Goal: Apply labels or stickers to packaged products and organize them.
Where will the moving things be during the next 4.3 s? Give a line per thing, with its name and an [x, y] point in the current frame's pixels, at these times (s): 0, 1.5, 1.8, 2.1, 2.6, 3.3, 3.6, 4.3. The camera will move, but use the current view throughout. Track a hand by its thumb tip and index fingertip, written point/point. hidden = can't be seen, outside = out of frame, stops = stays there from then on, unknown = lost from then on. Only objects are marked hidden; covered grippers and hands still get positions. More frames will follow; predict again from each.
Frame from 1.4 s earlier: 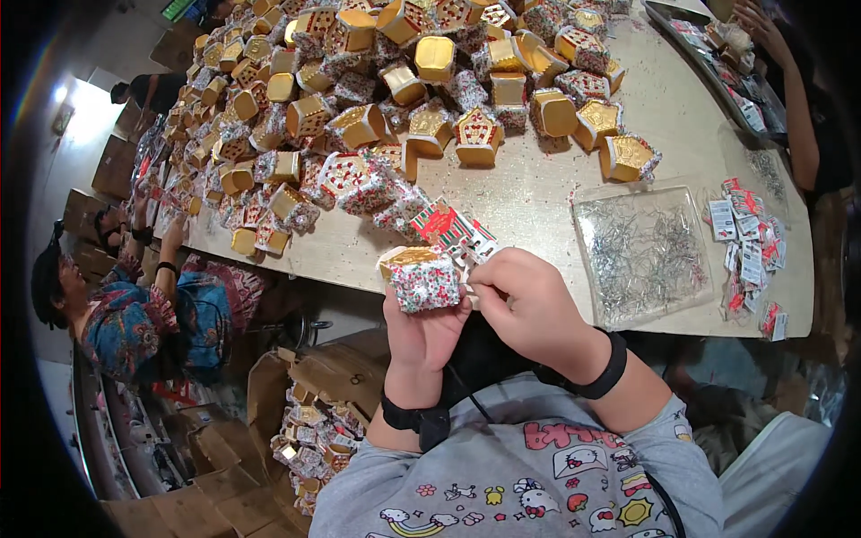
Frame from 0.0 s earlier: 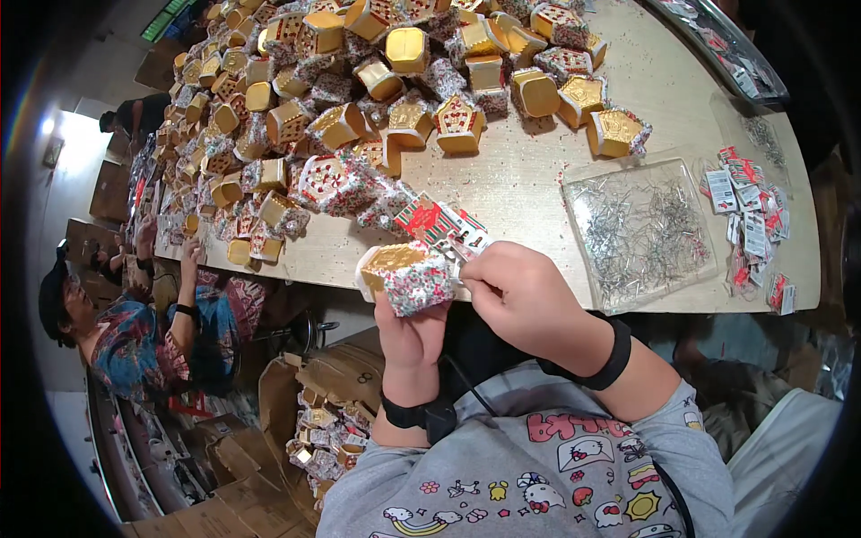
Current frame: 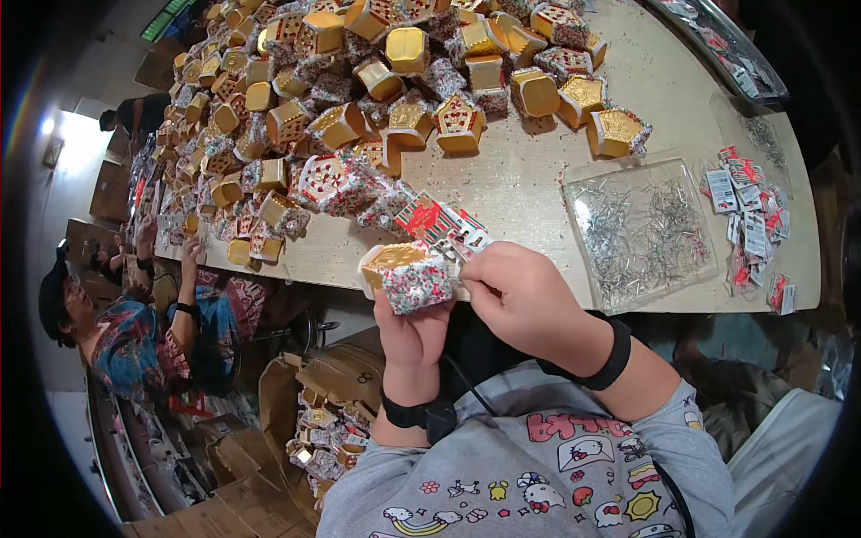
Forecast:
gold glitter house ornament: [408, 276] [422, 278] [424, 280] [417, 282] [312, 246] [299, 186] [290, 177] [312, 171]
left hand: [369, 288]/[402, 246] [390, 268]/[440, 243] [399, 280]/[435, 244] [397, 290]/[419, 248] [335, 279]/[308, 216] [310, 219]/[290, 159] [293, 210]/[290, 149] [305, 203]/[311, 143]
right hand: [474, 283]/[468, 278] [475, 304]/[472, 299] [476, 302]/[480, 292] [472, 302]/[474, 292] [518, 283]/[516, 272] [521, 296]/[522, 285] [516, 300]/[516, 292] [516, 293]/[519, 284]

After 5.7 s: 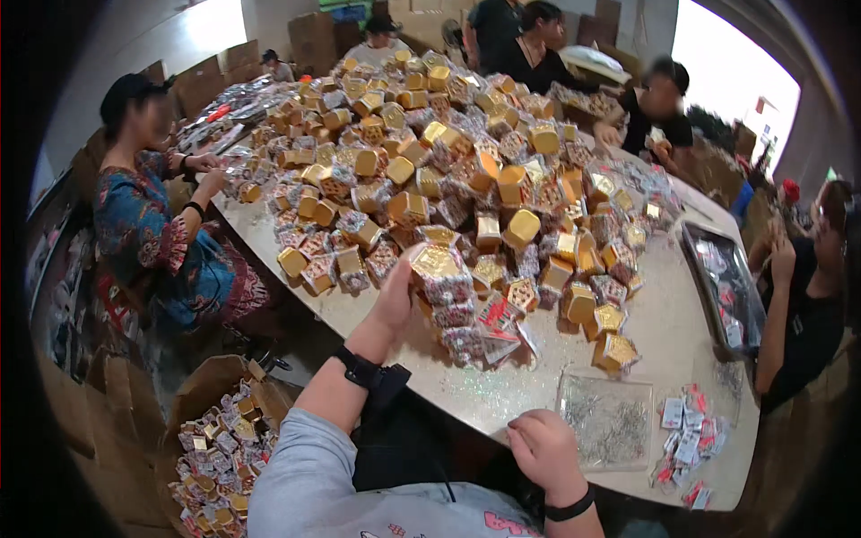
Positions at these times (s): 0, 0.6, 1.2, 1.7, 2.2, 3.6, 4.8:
left hand: [405, 254]/[433, 244] [372, 270]/[395, 242] [499, 374]/[520, 362] [516, 319]/[505, 310] [516, 326]/[502, 317] [515, 361]/[542, 340] [513, 355]/[537, 342]
right hand: [512, 432]/[515, 428] [537, 442]/[542, 440] [599, 445]/[607, 438] [616, 440]/[619, 438] [615, 433]/[616, 433] [573, 408]/[568, 400] [602, 382]/[592, 377]

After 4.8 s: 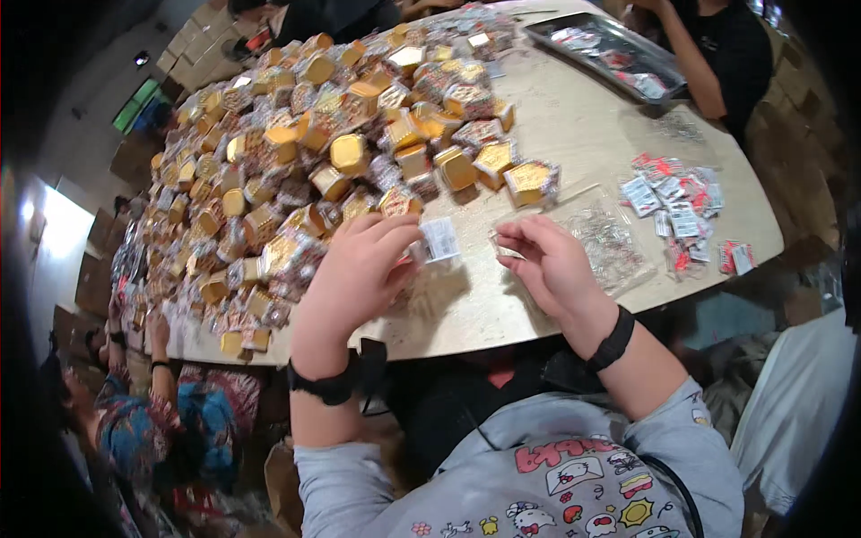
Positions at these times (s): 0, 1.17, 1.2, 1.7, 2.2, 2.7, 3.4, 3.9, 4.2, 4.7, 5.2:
red and white paper tag: [439, 239] [425, 254] [425, 255] [417, 265] [421, 268] [425, 270] hidden hidden hidden hidden [406, 263]
thin silver hanging string: [495, 239] [447, 241] [447, 240] [438, 259] [437, 264] [437, 269] [450, 279] [457, 286] [450, 275] [450, 280] [442, 278]
left hand: [411, 265]/[418, 237] [396, 281]/[402, 255] [396, 281]/[402, 257] [385, 290]/[393, 266] [432, 289]/[436, 263] [428, 287]/[432, 284] [441, 285]/[440, 280] [424, 271]/[425, 275] [439, 274]/[432, 275] [445, 296]/[443, 288] [442, 290]/[432, 276]
right hand: [524, 220]/[509, 223] [452, 232]/[454, 234] [452, 231]/[454, 233] [447, 262]/[451, 256] [415, 275]/[419, 270] [439, 256]/[439, 257] [451, 273]/[450, 269] [467, 283]/[468, 279] [461, 277]/[461, 274] [459, 274]/[455, 269] [452, 283]/[453, 272]

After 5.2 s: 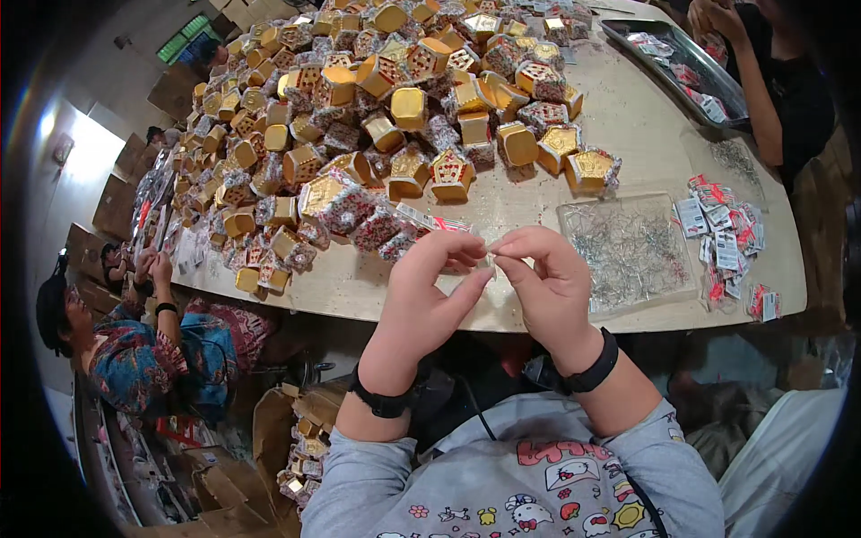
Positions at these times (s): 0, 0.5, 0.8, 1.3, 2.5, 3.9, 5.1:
gold glitter house ornament: [293, 250] [293, 250] [293, 250] [293, 250] [291, 244] [380, 301] [381, 300]
red and white paper tag: [455, 231] [470, 259] [463, 279] [465, 277] [463, 282] [438, 306] hidden
thin silver hanging string: [490, 254] [483, 284] [480, 298] [476, 323] [472, 297] [441, 299] [431, 288]
left hand: [487, 267]/[480, 250] [492, 297]/[485, 288] [487, 299]/[476, 272] [476, 325]/[464, 315] [303, 241]/[273, 236] [380, 330]/[341, 297] [381, 332]/[346, 295]
right hand: [499, 262]/[503, 250] [491, 278]/[478, 269] [484, 299]/[471, 297] [480, 318]/[467, 317] [476, 299]/[471, 299] [448, 296]/[443, 304] [442, 295]/[437, 289]

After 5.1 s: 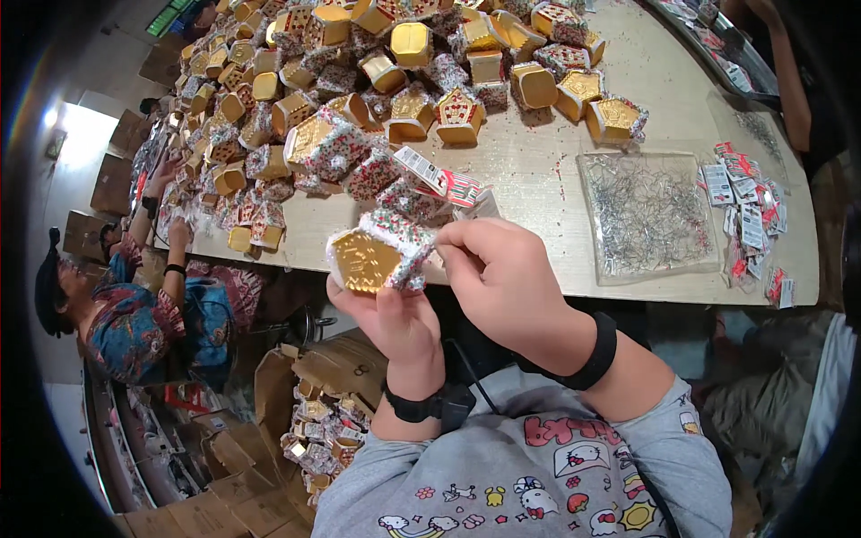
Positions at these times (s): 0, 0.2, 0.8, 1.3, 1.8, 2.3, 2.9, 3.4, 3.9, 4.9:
gold glitter house ornament: [379, 256] [379, 248] [393, 229] [387, 201] [388, 212] [388, 222] [386, 232] [336, 243] [282, 125] [424, 224]
left hand: [379, 293]/[342, 250] [362, 277]/[350, 237] [374, 253]/[375, 204] [361, 234]/[370, 199] [353, 231]/[376, 203] [357, 252]/[370, 221] [359, 266]/[369, 227] [328, 264]/[304, 222] [269, 137]/[253, 137] [401, 162]/[350, 122]
right hand: [449, 251]/[444, 243] [446, 263]/[433, 253] [443, 258]/[439, 250] [426, 244]/[434, 233] [408, 244]/[415, 230] [421, 266]/[426, 253] [424, 271]/[424, 257] [454, 278]/[446, 253] [564, 280]/[561, 265] [542, 248]/[541, 237]

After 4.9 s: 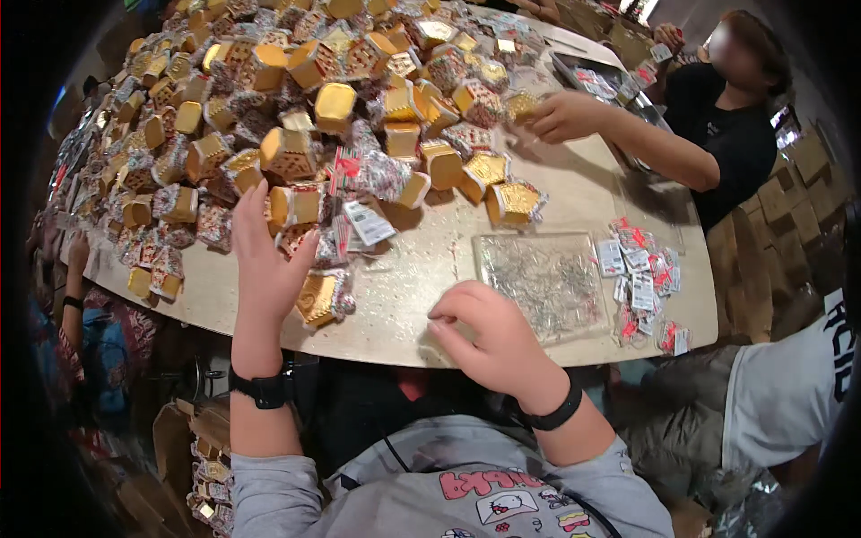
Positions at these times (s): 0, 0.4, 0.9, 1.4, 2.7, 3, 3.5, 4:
gold glitter house ornament: [324, 296] [324, 296] [324, 296] [324, 296] hidden [312, 345] [376, 312] [366, 299]
bunch of tagged house ornaments: [357, 202] [357, 202] [386, 222] [371, 234] hidden [318, 284] [328, 256] [360, 256]
left hand: [303, 232]/[261, 183] [366, 269]/[365, 249] [399, 272]/[398, 268] [414, 304]/[420, 286] unknown
right hand: [438, 328]/[437, 318] [424, 329]/[428, 319] [445, 332]/[450, 321] [547, 305]/[551, 299] [561, 307]/[563, 292] [554, 300]/[554, 295] [577, 276]/[578, 272] [565, 274]/[563, 276]

